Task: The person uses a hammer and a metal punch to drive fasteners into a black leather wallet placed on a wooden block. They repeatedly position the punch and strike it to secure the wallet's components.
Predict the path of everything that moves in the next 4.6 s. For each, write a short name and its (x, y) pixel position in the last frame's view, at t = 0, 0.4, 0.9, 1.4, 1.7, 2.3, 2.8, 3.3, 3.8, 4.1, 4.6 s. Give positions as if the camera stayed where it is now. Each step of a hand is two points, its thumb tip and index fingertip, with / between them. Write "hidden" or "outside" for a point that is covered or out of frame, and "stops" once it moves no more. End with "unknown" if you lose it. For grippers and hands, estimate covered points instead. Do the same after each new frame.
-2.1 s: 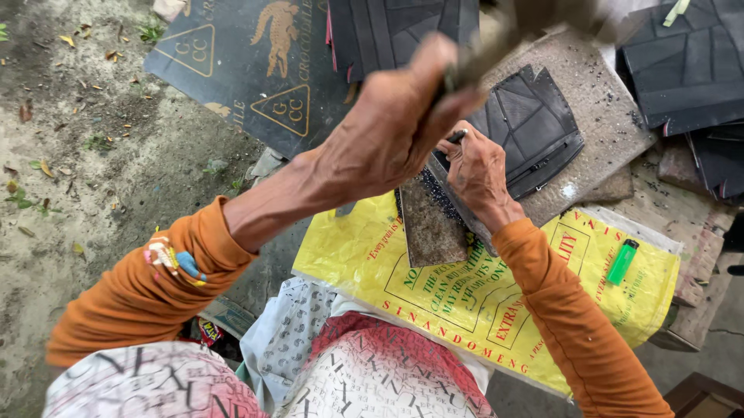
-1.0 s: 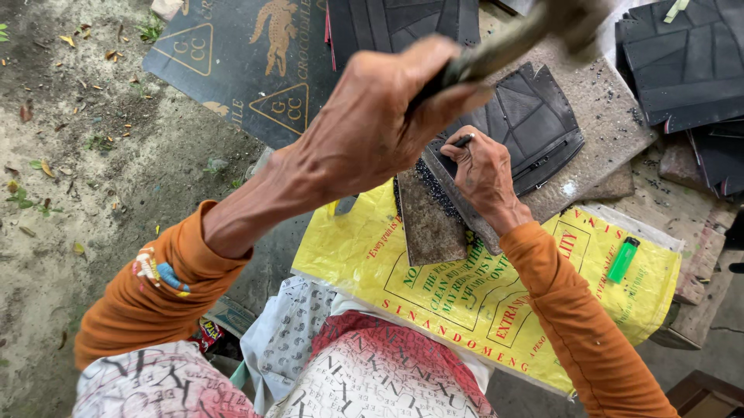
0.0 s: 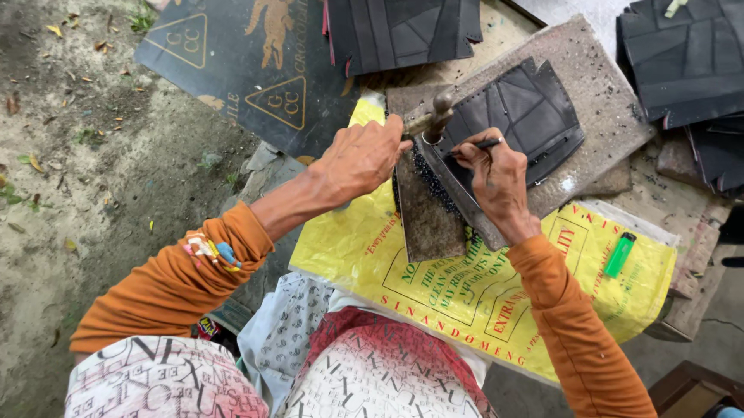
ball-peen hammer with wooden handle: (420, 124) (414, 113) (438, 117) (512, 66) (446, 142) (420, 135) (422, 113) (479, 105) (495, 91) (432, 144) (428, 147)
thin black metal punch: (477, 146) (473, 149) (471, 151) (463, 152) (469, 153) (481, 153) (478, 156) (468, 154) (468, 152) (476, 154) (489, 161)
left hand: (408, 147)/(384, 141) (405, 136)/(371, 140) (427, 143)/(392, 139) (473, 121)/(448, 103) (433, 160)/(403, 150) (412, 157)/(388, 149) (415, 137)/(380, 138) (459, 142)/(433, 131) (483, 138)/(457, 121) (427, 163)/(394, 155) (414, 165)/(393, 154)
right hand: (468, 144)/(466, 149) (462, 148)/(464, 153) (458, 149)/(461, 152) (451, 151)/(458, 151) (453, 155)/(458, 153) (470, 154)/(469, 156) (467, 154)/(468, 159) (458, 154)/(466, 157) (459, 156)/(462, 151) (463, 154)/(473, 153) (478, 155)/(477, 159)

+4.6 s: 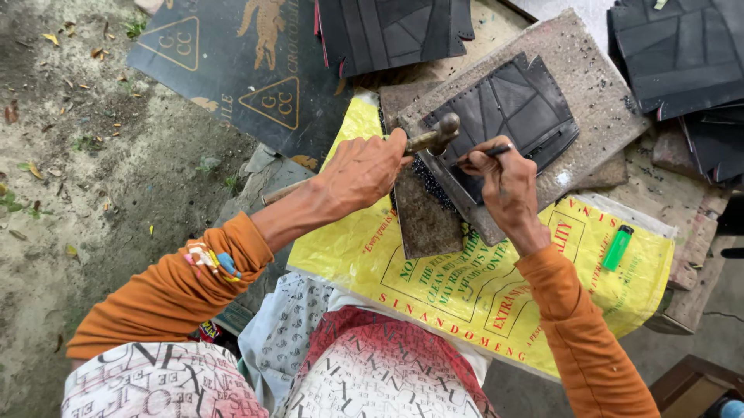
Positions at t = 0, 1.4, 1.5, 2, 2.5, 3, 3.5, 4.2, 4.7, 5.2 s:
ball-peen hammer with wooden handle: (423, 142) (524, 46) (506, 61) (415, 126) (422, 118) (406, 97) (466, 111) (436, 112) (430, 129) (423, 125)
thin black metal punch: (485, 154) (469, 149) (471, 149) (469, 139) (479, 145) (476, 141) (468, 142) (474, 138) (488, 147) (479, 147)
left hand: (410, 160)/(387, 149) (489, 112)/(454, 104) (496, 117)/(466, 106) (406, 146)/(376, 141) (417, 133)/(392, 126) (400, 123)/(367, 129) (447, 139)/(418, 138) (419, 142)/(387, 136) (422, 142)/(396, 137) (410, 145)/(388, 137)
right hand: (474, 149)/(473, 153) (458, 151)/(463, 145) (458, 151)/(463, 146) (463, 137)/(464, 140) (468, 141)/(468, 147) (468, 140)/(468, 146) (458, 141)/(464, 144) (459, 143)/(466, 143) (478, 143)/(475, 148) (471, 146)/(470, 150)

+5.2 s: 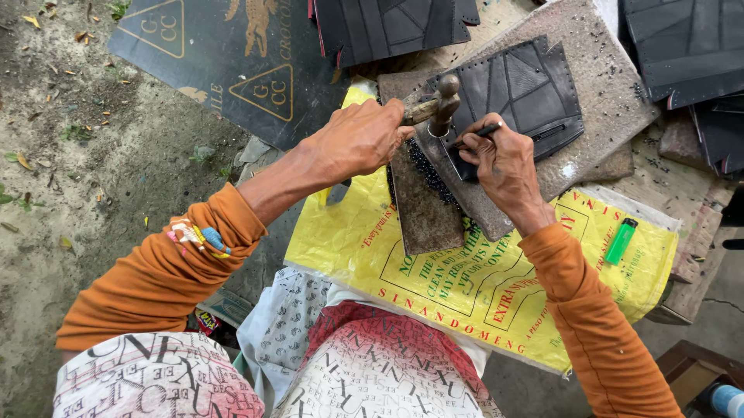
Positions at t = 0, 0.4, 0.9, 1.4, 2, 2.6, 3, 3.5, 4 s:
ball-peen hammer with wooden handle: (421, 111) (420, 110) (419, 111) (420, 110) (466, 76) (417, 121) (422, 116) (423, 115) (484, 98)
left hand: (407, 132)/(384, 124) (407, 131)/(384, 124) (407, 132)/(383, 125) (413, 131)/(384, 124) (455, 108)/(424, 99) (407, 137)/(379, 136) (412, 134)/(387, 127) (412, 135)/(387, 129) (462, 128)/(432, 125)
right hand: (471, 132)/(469, 137) (468, 130)/(470, 137) (471, 129)/(470, 134) (469, 128)/(469, 135) (455, 135)/(463, 134) (460, 131)/(469, 135) (475, 135)/(473, 139) (473, 132)/(471, 138) (462, 137)/(466, 136)

